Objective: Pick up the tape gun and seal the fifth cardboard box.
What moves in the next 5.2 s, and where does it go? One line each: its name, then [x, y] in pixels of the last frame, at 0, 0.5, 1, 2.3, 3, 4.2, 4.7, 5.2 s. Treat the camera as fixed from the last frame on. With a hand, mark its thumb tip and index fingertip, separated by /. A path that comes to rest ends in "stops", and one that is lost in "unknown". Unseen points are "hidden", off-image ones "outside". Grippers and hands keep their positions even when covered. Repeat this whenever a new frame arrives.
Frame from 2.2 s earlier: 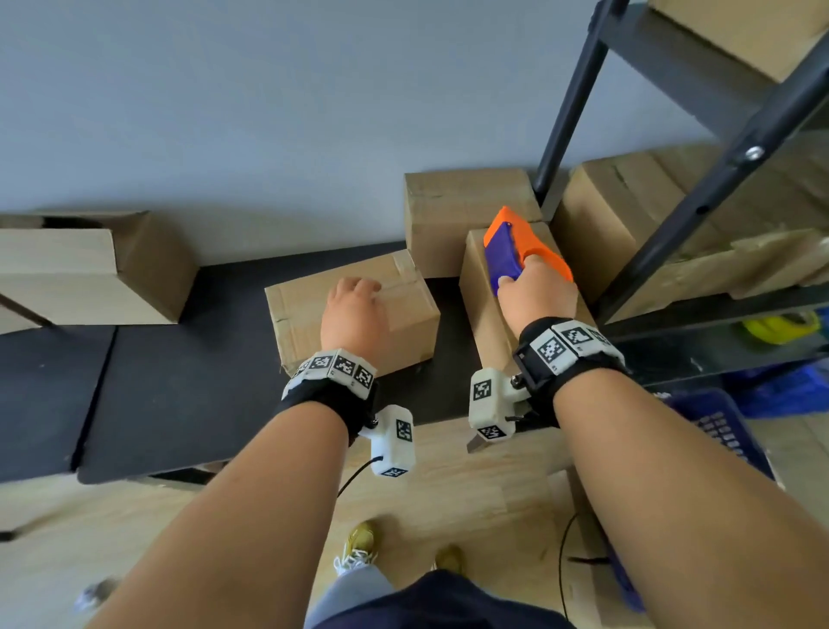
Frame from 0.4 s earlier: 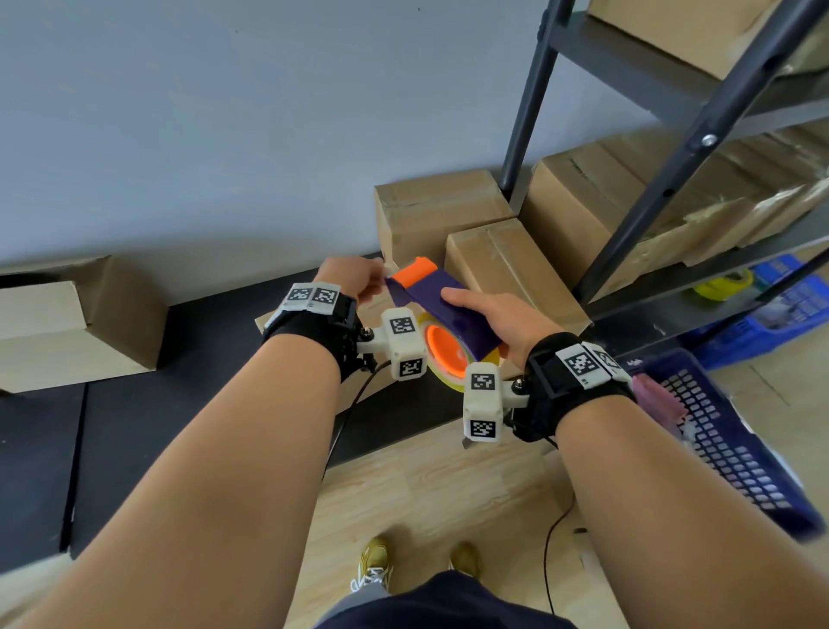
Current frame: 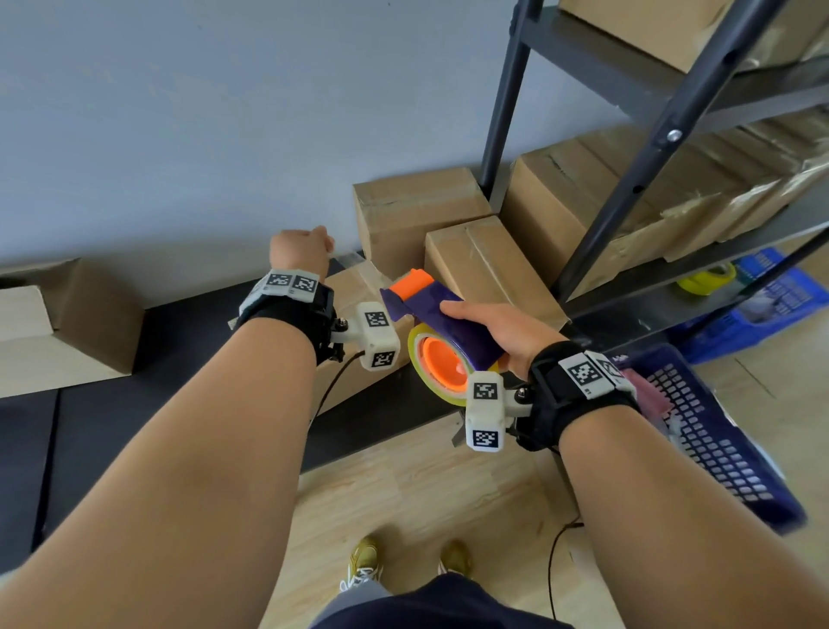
orange and purple tape gun: [443, 332] [449, 354] [414, 366] [413, 358] [410, 359] [422, 367] [410, 359] [408, 361]
left hand: [316, 235]/[328, 244] [332, 258]/[340, 261] [312, 258]/[314, 266] [341, 252]/[331, 274] [337, 256]/[342, 259] [366, 291]/[351, 258] [374, 298]/[349, 259] [375, 297]/[350, 259]
right hand: [439, 309]/[441, 329] [439, 333]/[450, 351] [405, 343]/[417, 365] [405, 333]/[414, 361] [404, 334]/[413, 359] [419, 346]/[426, 369] [400, 334]/[414, 354] [406, 326]/[407, 344]

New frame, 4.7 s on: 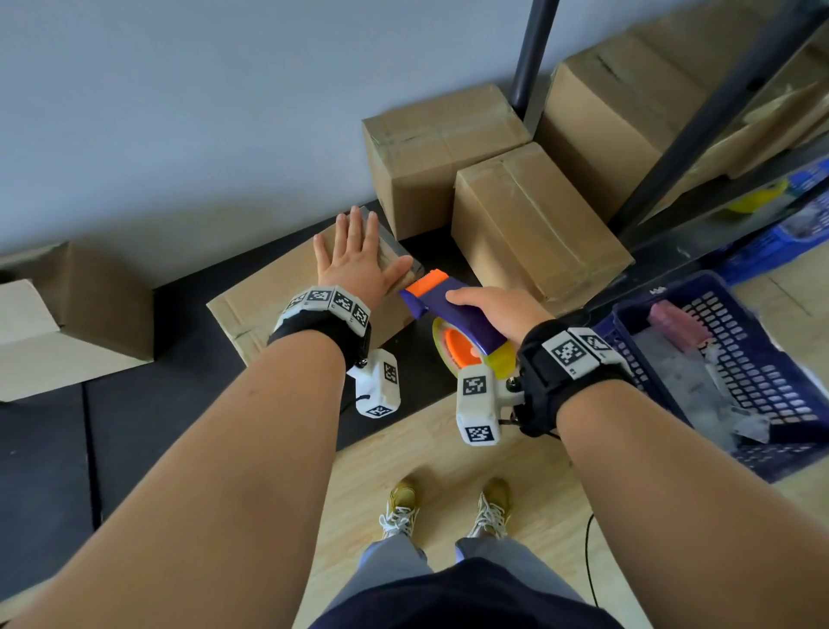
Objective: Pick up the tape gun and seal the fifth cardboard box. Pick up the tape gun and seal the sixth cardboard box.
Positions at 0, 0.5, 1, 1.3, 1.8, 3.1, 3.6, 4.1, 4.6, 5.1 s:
orange and purple tape gun: [457, 322] [456, 324] [462, 349] [488, 274] [537, 192] [546, 200] stops
small cardboard box: [311, 301] [311, 301] [311, 301] [311, 301] [325, 310] [371, 321] [369, 326] [371, 327] [373, 329] [341, 286]
left hand: [407, 255]/[373, 212] [408, 255]/[373, 212] [409, 256]/[371, 213] [381, 249]/[369, 212] [377, 248]/[367, 205] [328, 254]/[332, 242] [329, 248]/[352, 237] [333, 254]/[327, 237] [331, 253]/[340, 264] [280, 245]/[273, 228]
right hand: [444, 295]/[460, 315] [451, 285]/[454, 306] [443, 322]/[475, 339] [494, 224]/[511, 253] [524, 208]/[528, 213] [418, 255]/[423, 240] [417, 245]/[401, 238] [410, 244]/[403, 242] [408, 247]/[400, 251] [400, 253]/[397, 258]

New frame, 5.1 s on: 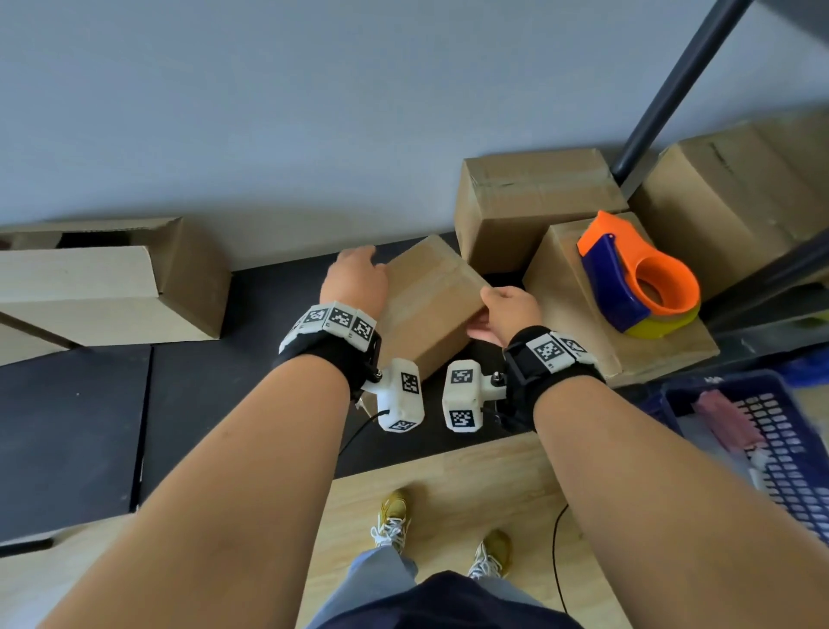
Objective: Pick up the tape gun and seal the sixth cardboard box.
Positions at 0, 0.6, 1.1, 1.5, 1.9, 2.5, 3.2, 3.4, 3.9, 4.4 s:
small cardboard box: [414, 311] [399, 242] [403, 226] stops
small cardboard box: [117, 281] [117, 281] [117, 281] [117, 281] [117, 281] [122, 284] [178, 300] [209, 316] [315, 367] [425, 364]
left hand: [372, 262]/[366, 244] [337, 280]/[319, 256] [325, 266]/[326, 239] [236, 296]/[236, 266] [62, 315]/[65, 277] [46, 265]/[64, 218] [124, 293]/[158, 267] [175, 309]/[197, 282] [336, 365]/[310, 314] [432, 354]/[427, 311]
right hand: [480, 294]/[475, 297] [451, 267]/[477, 249] [448, 253]/[467, 234] [374, 275]/[350, 264] [205, 282]/[198, 272] [122, 249]/[125, 235] [190, 274]/[200, 247] [239, 297]/[248, 268] [347, 378]/[379, 357] [467, 375]/[492, 357]

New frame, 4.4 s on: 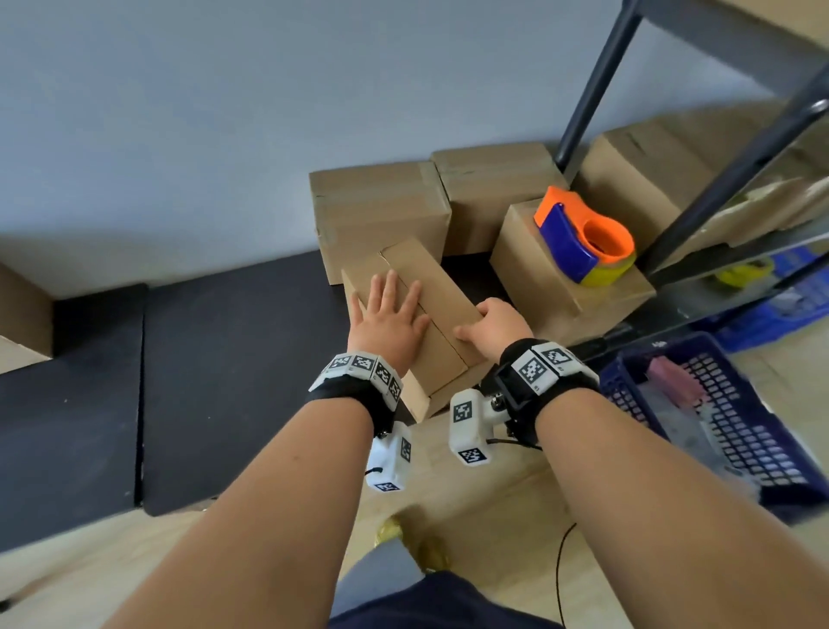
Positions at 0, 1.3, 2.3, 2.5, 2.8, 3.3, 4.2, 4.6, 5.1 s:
orange and purple tape gun: [584, 237] [575, 230] [467, 279] [456, 278] [458, 280] [455, 283] [457, 279] [453, 289] [454, 289]
small cardboard box: [417, 324] [456, 310] [435, 323] [431, 329] stops
left hand: [424, 311]/[414, 278] [463, 295]/[444, 268] [403, 274]/[410, 258] [391, 278]/[397, 268] [384, 242]/[398, 260] [395, 267]/[403, 272] [374, 241]/[361, 227] [349, 248]/[350, 238] [363, 268]/[366, 265]
right hand: [455, 329]/[474, 314] [567, 247]/[580, 255] [466, 232]/[467, 265] [461, 247]/[459, 265] [463, 251]/[458, 270] [466, 262]/[462, 276] [460, 249]/[465, 268] [451, 262]/[456, 282] [450, 257]/[455, 278]

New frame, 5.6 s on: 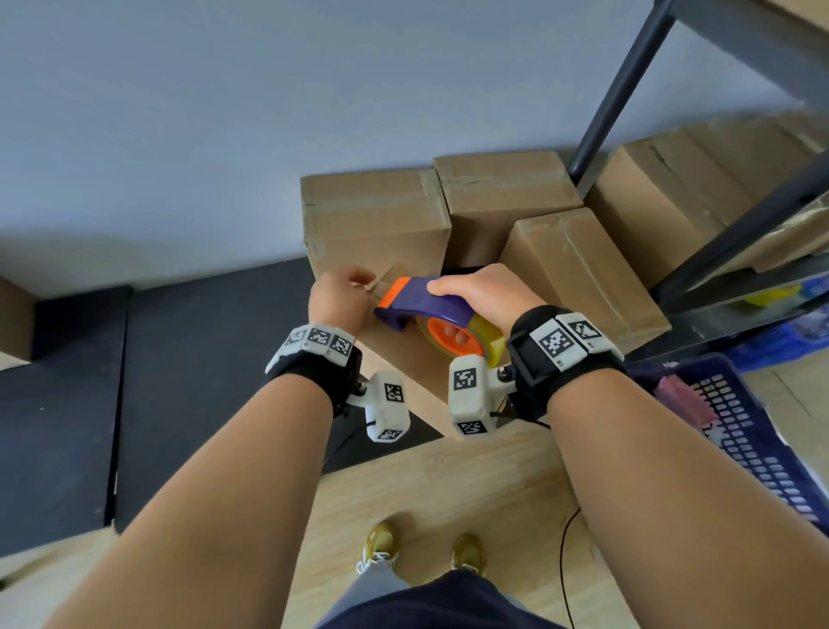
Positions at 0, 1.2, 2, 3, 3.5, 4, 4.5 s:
orange and purple tape gun: [438, 316] [512, 359] [522, 371] [552, 405] [577, 432] [578, 438] [578, 447]
small cardboard box: [414, 355] [430, 358] [421, 350] [435, 354] [444, 358] stops
left hand: [357, 291]/[374, 278] [353, 321]/[377, 277] [394, 317]/[405, 289] [453, 342]/[451, 321] [457, 342]/[451, 320] [485, 362]/[470, 327] [486, 361]/[470, 326]
right hand: [427, 285]/[436, 308] [507, 329]/[512, 353] [520, 343]/[526, 363] [551, 382]/[557, 406] [578, 423]/[581, 445] [570, 427]/[573, 458] [576, 434]/[580, 460]

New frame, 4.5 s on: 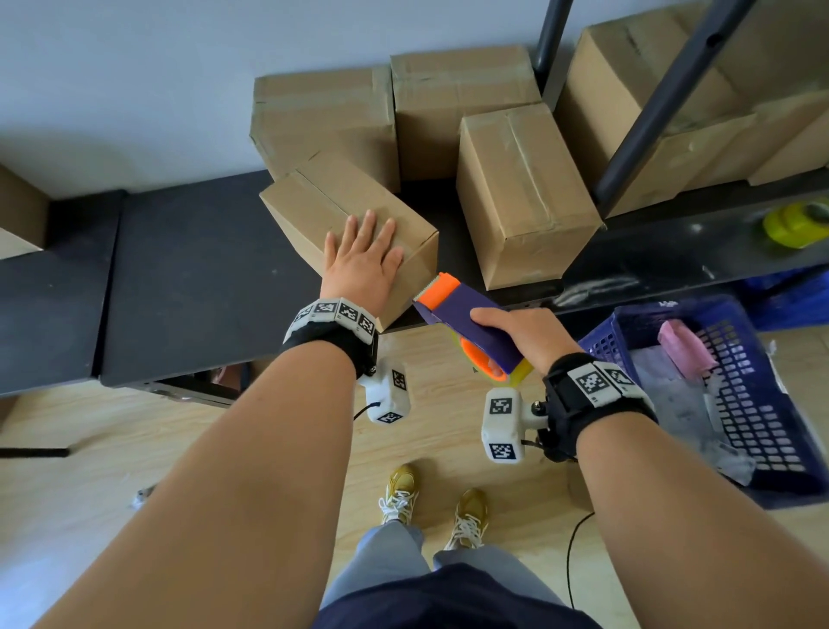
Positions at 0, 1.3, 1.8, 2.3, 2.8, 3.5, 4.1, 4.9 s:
orange and purple tape gun: [474, 328] [449, 333] [479, 329] [484, 278] [439, 222] [389, 186] [398, 174] [390, 190]
small cardboard box: [350, 236] [349, 226] [348, 228] [347, 240] [344, 237] [337, 239] [310, 235] [304, 257]
left hand: [395, 245]/[389, 215] [410, 258]/[392, 216] [413, 253]/[407, 216] [392, 247]/[373, 215] [387, 240]/[363, 209] [352, 207]/[360, 177] [344, 220]/[343, 184] [346, 177]/[367, 185]
right hand: [468, 312]/[480, 344] [441, 302]/[464, 326] [469, 297]/[486, 324] [481, 248]/[487, 284] [438, 193]/[444, 230] [384, 151]/[398, 198] [393, 140]/[404, 188] [392, 151]/[399, 185]

